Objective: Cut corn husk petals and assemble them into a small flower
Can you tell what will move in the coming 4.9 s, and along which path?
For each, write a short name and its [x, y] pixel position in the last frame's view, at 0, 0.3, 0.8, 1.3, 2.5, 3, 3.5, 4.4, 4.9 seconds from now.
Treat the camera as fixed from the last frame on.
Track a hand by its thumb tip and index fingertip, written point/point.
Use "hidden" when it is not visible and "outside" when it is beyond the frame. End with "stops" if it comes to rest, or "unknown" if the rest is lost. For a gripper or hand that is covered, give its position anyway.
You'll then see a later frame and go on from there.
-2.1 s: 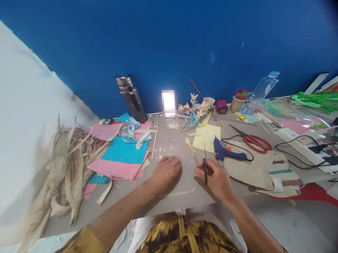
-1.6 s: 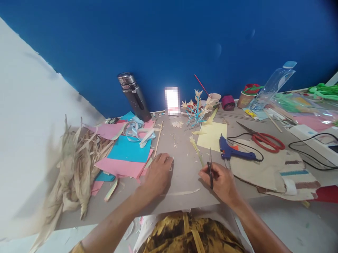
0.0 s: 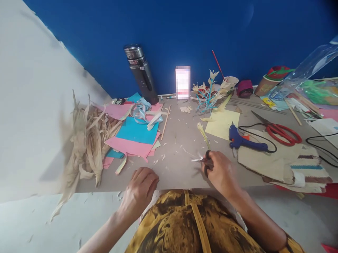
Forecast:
black-handled scissors: [205, 161] [220, 149] [213, 155] [216, 156] [206, 155] [210, 144] [206, 152] [213, 142] [212, 138]
thin pale corn husk strip: [190, 153] [200, 144] [195, 151] [196, 150] [189, 153] [186, 142] [172, 148] [175, 127] [175, 127]
short thin flower stem: hidden hidden [167, 160] [192, 138] [192, 138] [192, 138] [192, 138] [194, 137] [196, 136]
left hand: [157, 177]/[162, 178] [180, 156]/[181, 143] [158, 179]/[166, 170] [179, 158]/[185, 150] unknown
right hand: [205, 162]/[205, 161] [211, 154]/[212, 152] [207, 158]/[208, 158] [208, 157]/[210, 159] [200, 155]/[204, 158] [197, 146]/[199, 149] [197, 157]/[203, 158] [217, 146]/[213, 144] [216, 148]/[213, 143]

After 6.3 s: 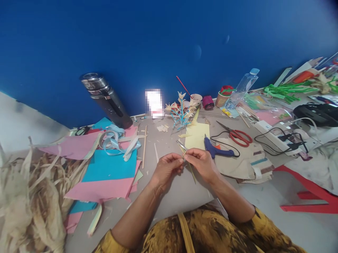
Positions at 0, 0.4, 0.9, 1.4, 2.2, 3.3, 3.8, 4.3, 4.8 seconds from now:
blue hot glue gun: [214, 150] [214, 150] [212, 149] [212, 150] [203, 160] [193, 170] [194, 169] [194, 167] [198, 166]
short thin flower stem: [183, 159] [185, 159] [181, 156] stops
left hand: [186, 160]/[182, 161] [187, 161]/[183, 162] [184, 158]/[179, 160] [183, 157]/[178, 157] [178, 155]/[175, 157] stops
right hand: [184, 155]/[184, 159] [186, 154]/[186, 159] [215, 153]/[212, 145] [219, 155]/[214, 148] [206, 168]/[204, 159] [201, 176]/[194, 168] [202, 175]/[195, 167] [202, 173]/[196, 166] [204, 171]/[200, 161]

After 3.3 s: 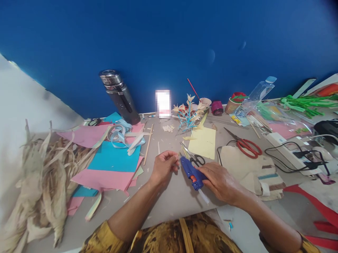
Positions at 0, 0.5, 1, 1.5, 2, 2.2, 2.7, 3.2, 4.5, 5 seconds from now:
blue hot glue gun: [194, 174] [195, 172] [195, 171] [199, 170] [216, 156] [214, 147] stops
short thin flower stem: [178, 156] [179, 156] [180, 158] [180, 158] [183, 160] [185, 160] [191, 161] [193, 163] [190, 165] [191, 167]
left hand: [180, 156]/[177, 157] [180, 156]/[177, 157] [180, 156]/[177, 158] [182, 156]/[178, 159] [183, 157]/[181, 159] [186, 160]/[183, 161] [190, 165]/[188, 166] [191, 167]/[192, 169] [187, 168]/[184, 172] [189, 170]/[182, 172]
right hand: [201, 181]/[195, 171] [202, 180]/[197, 171] [203, 178]/[197, 170] [205, 176]/[202, 166] [217, 160]/[217, 153] [209, 156]/[207, 158] [198, 156]/[195, 158] [199, 156]/[198, 160] [197, 158]/[196, 163] [196, 159]/[200, 166]

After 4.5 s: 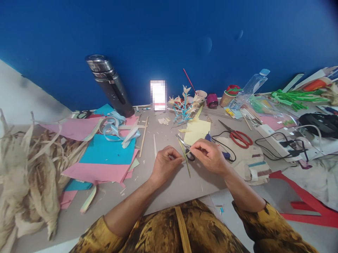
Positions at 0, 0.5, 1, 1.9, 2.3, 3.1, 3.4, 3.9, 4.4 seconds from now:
short thin flower stem: [186, 156] [186, 157] [187, 158] [189, 152] [188, 153] [188, 153] [188, 151] [175, 149] [171, 146]
left hand: [182, 159]/[179, 162] [185, 161]/[177, 162] [186, 161]/[180, 164] [185, 156]/[182, 158] [184, 155]/[180, 157] [185, 156]/[183, 160] [184, 155]/[183, 158] [176, 147]/[174, 148] [172, 145]/[171, 145]
right hand: [193, 149]/[192, 153] [192, 150]/[195, 156] [193, 149]/[198, 157] [198, 145]/[202, 154] [201, 146]/[199, 151] [197, 149]/[196, 153] [201, 148]/[198, 149] [188, 167]/[186, 171] [188, 167]/[186, 172]

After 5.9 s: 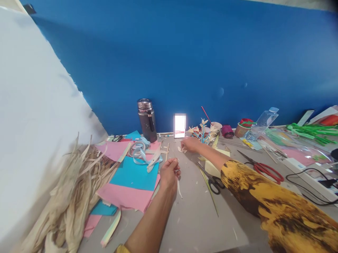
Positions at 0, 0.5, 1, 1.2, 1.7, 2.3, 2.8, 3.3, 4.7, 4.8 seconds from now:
short thin flower stem: hidden hidden [182, 164] [188, 164] [183, 162] [175, 161] [178, 162] [177, 162] [182, 162] [183, 162]
small corn husk petal: [182, 146] [186, 148] [197, 164] [192, 162] [185, 160] [176, 159] [179, 160] [178, 161] [184, 162] [185, 162]
small corn husk petal: hidden hidden hidden hidden hidden hidden [182, 150] [180, 150] [189, 162] [189, 162]
left hand: [180, 158]/[176, 161] [184, 161]/[180, 164] [183, 166]/[182, 166] [189, 162]/[187, 166] [188, 161]/[185, 164] [178, 159]/[175, 161] [181, 160]/[177, 161] [180, 160]/[177, 161] [182, 162]/[183, 162] [181, 163]/[182, 162]
right hand: [185, 147]/[183, 148] [188, 148]/[188, 149] [196, 164]/[197, 164] [193, 162]/[193, 162] [184, 159]/[184, 160] [176, 145]/[178, 143] [185, 149]/[185, 152] [181, 151]/[181, 151] [189, 160]/[189, 157] [189, 160]/[188, 156]

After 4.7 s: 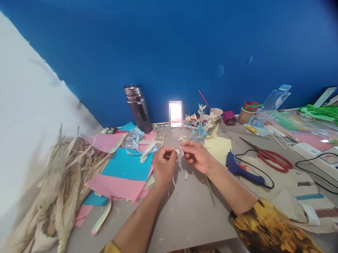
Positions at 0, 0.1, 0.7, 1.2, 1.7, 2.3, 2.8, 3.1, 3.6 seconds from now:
short thin flower stem: [175, 151] [175, 151] [176, 152] [179, 156] [181, 159] [179, 151] stops
small corn husk petal: [177, 151] [178, 151] [177, 151] [181, 158] [185, 159] [178, 146] stops
small corn husk petal: [182, 151] [182, 151] [181, 157] [187, 163] [192, 161] [182, 147] [180, 148] [182, 147] [181, 144]
left hand: [175, 151]/[176, 151] [174, 152]/[175, 151] [174, 152]/[176, 150] [181, 152]/[179, 158] [184, 157]/[180, 159] [183, 152]/[179, 154] [180, 150]/[177, 154] [180, 150]/[177, 153] [178, 149]/[176, 151]
right hand: [180, 148]/[182, 146] [181, 149]/[182, 145] [178, 153]/[183, 155] [184, 161]/[186, 162] [189, 153]/[190, 160] [181, 149]/[184, 153] [182, 149]/[182, 153] [186, 146]/[181, 145] [185, 143]/[183, 143]

